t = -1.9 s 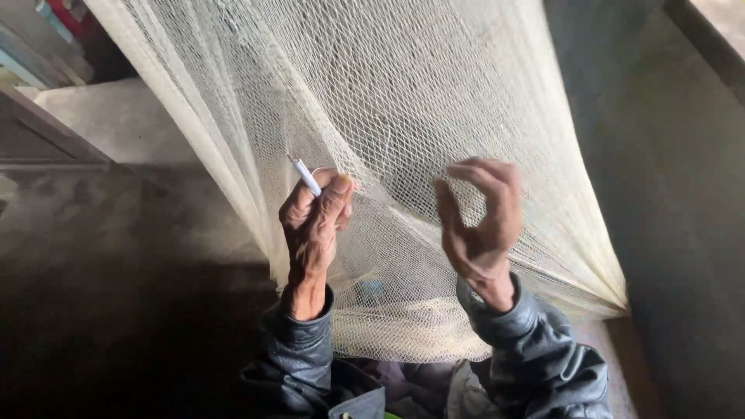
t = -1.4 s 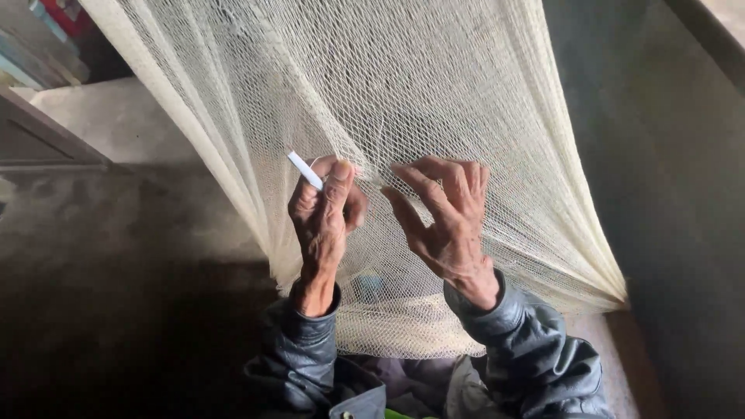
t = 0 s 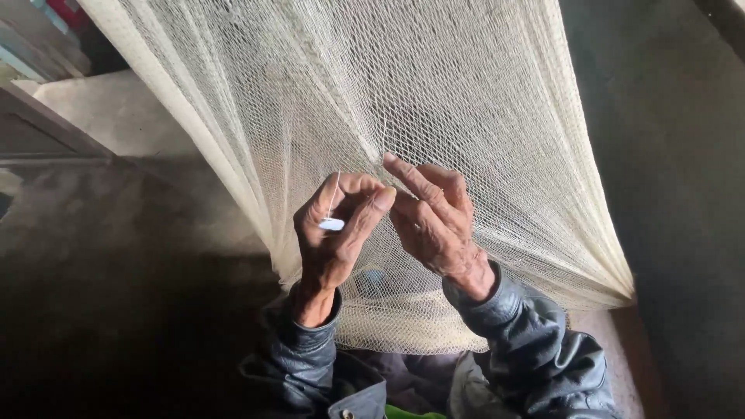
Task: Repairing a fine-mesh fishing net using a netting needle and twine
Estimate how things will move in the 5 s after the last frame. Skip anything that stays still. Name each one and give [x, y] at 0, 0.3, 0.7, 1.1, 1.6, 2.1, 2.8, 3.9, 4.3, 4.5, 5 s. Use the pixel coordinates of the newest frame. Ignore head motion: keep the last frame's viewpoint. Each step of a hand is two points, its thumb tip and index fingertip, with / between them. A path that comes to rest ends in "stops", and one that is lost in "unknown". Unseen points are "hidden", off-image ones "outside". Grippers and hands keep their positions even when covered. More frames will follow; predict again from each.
cream fine-mesh fishing net: [378, 163] [380, 164] [382, 164] [383, 163] [384, 150] [393, 139] [400, 133] [379, 134] [375, 136] [376, 142] [386, 145]
netting needle wound with white twine: [333, 225] [353, 206] [332, 210] [326, 214] [345, 209] [356, 210] [397, 210] [451, 199] [453, 202] [386, 178] [384, 239]
left hand: [385, 200]/[377, 189] [384, 184]/[377, 171] [387, 182]/[376, 175] [389, 180]/[377, 180] [404, 173]/[393, 173] [421, 176]/[412, 173] [457, 177]/[451, 175] [481, 178]/[474, 169] [476, 182]/[465, 170] [410, 193]/[407, 188] [393, 254]/[408, 236]
right hand: [397, 192]/[385, 196] [397, 188]/[383, 191] [397, 190]/[386, 193] [399, 190]/[390, 192] [415, 173]/[409, 168] [453, 126]/[484, 107] [443, 96]/[448, 87] [462, 94]/[469, 90] [490, 109]/[469, 94] [485, 103]/[480, 84] [525, 89]/[527, 59]

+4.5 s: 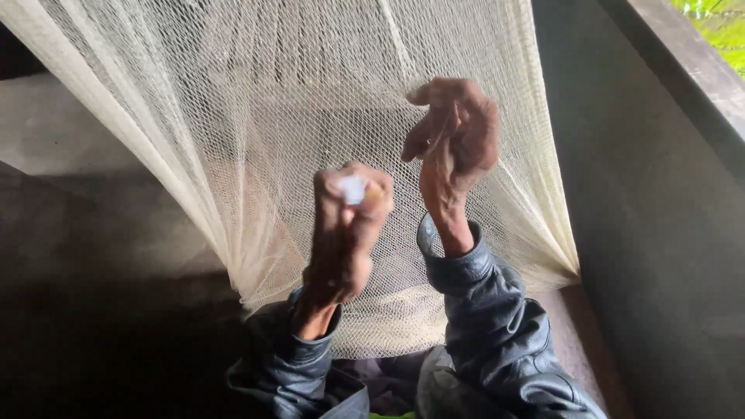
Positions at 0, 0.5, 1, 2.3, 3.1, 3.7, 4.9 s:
cream fine-mesh fishing net: [338, 151] [350, 155] [375, 160] [364, 157] [348, 156] [310, 157] [305, 167]
netting needle wound with white twine: [352, 189] [354, 252] [253, 231] [320, 142] [322, 118] [306, 135] [331, 139]
left hand: [378, 202]/[373, 197] [365, 267]/[379, 247] [257, 220]/[275, 185] [333, 139]/[324, 118] [326, 114]/[325, 96] [319, 129]/[316, 112] [352, 137]/[354, 120]
right hand: [444, 108]/[438, 90] [483, 95]/[483, 66] [470, 148]/[483, 91] [455, 119]/[456, 96] [449, 122]/[443, 101] [474, 88]/[476, 71] [492, 90]/[488, 79]

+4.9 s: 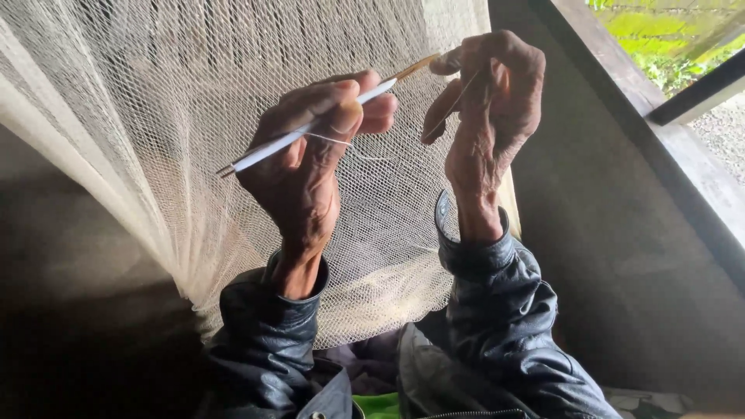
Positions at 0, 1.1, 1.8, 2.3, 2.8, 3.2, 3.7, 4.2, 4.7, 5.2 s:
cream fine-mesh fishing net: [291, 151] [304, 140] [313, 138] [313, 137] [307, 137] [305, 136] [308, 134] [310, 133] [319, 133] [322, 131]
netting needle wound with white twine: [326, 118] [337, 85] [342, 90] [331, 88] [319, 85] [322, 86] [323, 77] [320, 73] [324, 67] [373, 78]
left hand: [349, 114]/[349, 96] [349, 83]/[352, 65] [351, 84]/[356, 66] [339, 85]/[341, 66] [326, 81]/[328, 62] [331, 81]/[333, 63] [323, 69]/[334, 57] [321, 68]/[333, 55] [320, 57]/[329, 47] [377, 80]/[375, 70]
right hand: [484, 63]/[475, 53] [478, 72]/[473, 53] [467, 84]/[460, 64] [470, 94]/[460, 69] [466, 91]/[457, 69] [464, 91]/[460, 69] [466, 84]/[461, 64] [466, 89]/[460, 69] [468, 92]/[460, 72] [429, 103]/[429, 78]

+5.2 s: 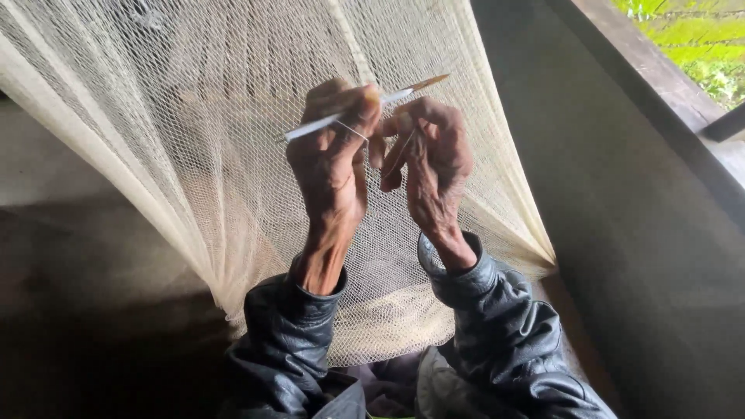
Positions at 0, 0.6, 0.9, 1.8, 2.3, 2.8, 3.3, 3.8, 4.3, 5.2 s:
cream fine-mesh fishing net: [314, 157] [312, 161] [311, 161] [321, 169] [324, 166] [330, 168] stops
netting needle wound with white twine: [363, 108] [359, 108] [373, 111] [258, 307] [305, 149] [308, 151] [299, 157] [297, 160] [289, 150] [260, 136]
left hand: [366, 110]/[365, 101] [286, 133]/[303, 106] [353, 132]/[338, 103] [269, 244]/[247, 265] [338, 146]/[343, 131] [359, 140]/[354, 137] [350, 123]/[344, 128] [332, 119]/[328, 129] [323, 112]/[324, 121] [309, 104]/[309, 121]
right hand: [415, 129]/[413, 107] [425, 121]/[412, 108] [423, 136]/[422, 122] [401, 134]/[404, 118] [397, 135]/[396, 126] [380, 139]/[378, 124] [375, 138]/[371, 125] [378, 135]/[376, 122] [370, 118]/[367, 101] [357, 129]/[364, 109]

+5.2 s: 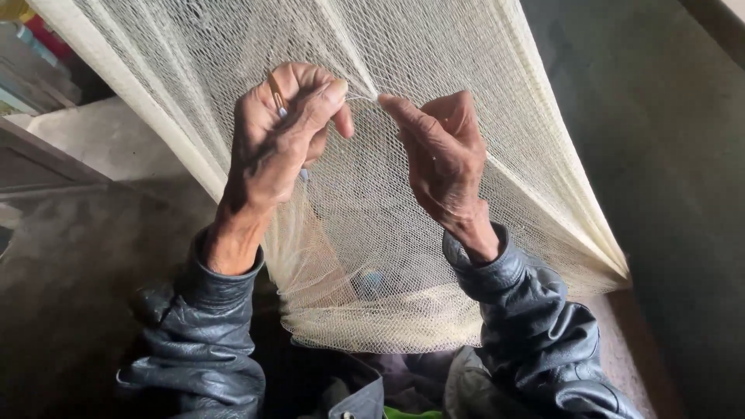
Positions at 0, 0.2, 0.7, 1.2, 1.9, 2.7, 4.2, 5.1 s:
cream fine-mesh fishing net: [361, 157] [359, 158] [361, 162] [368, 162] [365, 165] [359, 162] [343, 138] [340, 150]
netting needle wound with white twine: [287, 126] [286, 130] [304, 186] [238, 188] [125, 244] [350, 282] [309, 134] [279, 174]
left hand: [335, 94]/[336, 111] [330, 94]/[334, 109] [336, 143]/[344, 125] [299, 173]/[310, 176] [214, 218]/[230, 205] [362, 270]/[402, 246] [293, 91]/[303, 58] [279, 134]/[282, 142]
right hand: [391, 119]/[395, 99] [398, 120]/[388, 101] [395, 123]/[388, 101] [394, 125]/[386, 105] [390, 131]/[385, 112] [392, 147]/[372, 127] [463, 68]/[496, 16] [452, 82]/[455, 82]

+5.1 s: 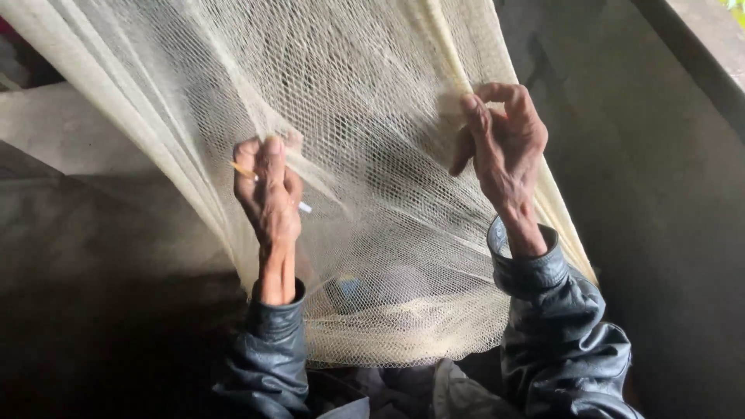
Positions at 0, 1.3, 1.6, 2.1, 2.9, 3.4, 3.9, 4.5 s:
cream fine-mesh fishing net: [338, 163] [338, 161] [341, 163] [324, 157] [319, 158] stops
netting needle wound with white twine: [270, 187] [265, 229] [271, 218] [302, 190] [337, 182] [325, 199] [315, 200] [316, 198]
left hand: [272, 144]/[274, 152] [264, 184]/[269, 190] [268, 175]/[281, 177] [310, 158]/[312, 141] [371, 146]/[365, 153] [364, 170]/[352, 172] [353, 173]/[342, 177] [351, 173]/[341, 176]
right hand: [464, 101]/[467, 101] [555, 64]/[567, 76] [519, 58]/[545, 61] [455, 84]/[493, 79] [421, 112]/[453, 127] [431, 70]/[440, 85] [441, 61]/[465, 78] [407, 98]/[436, 112]

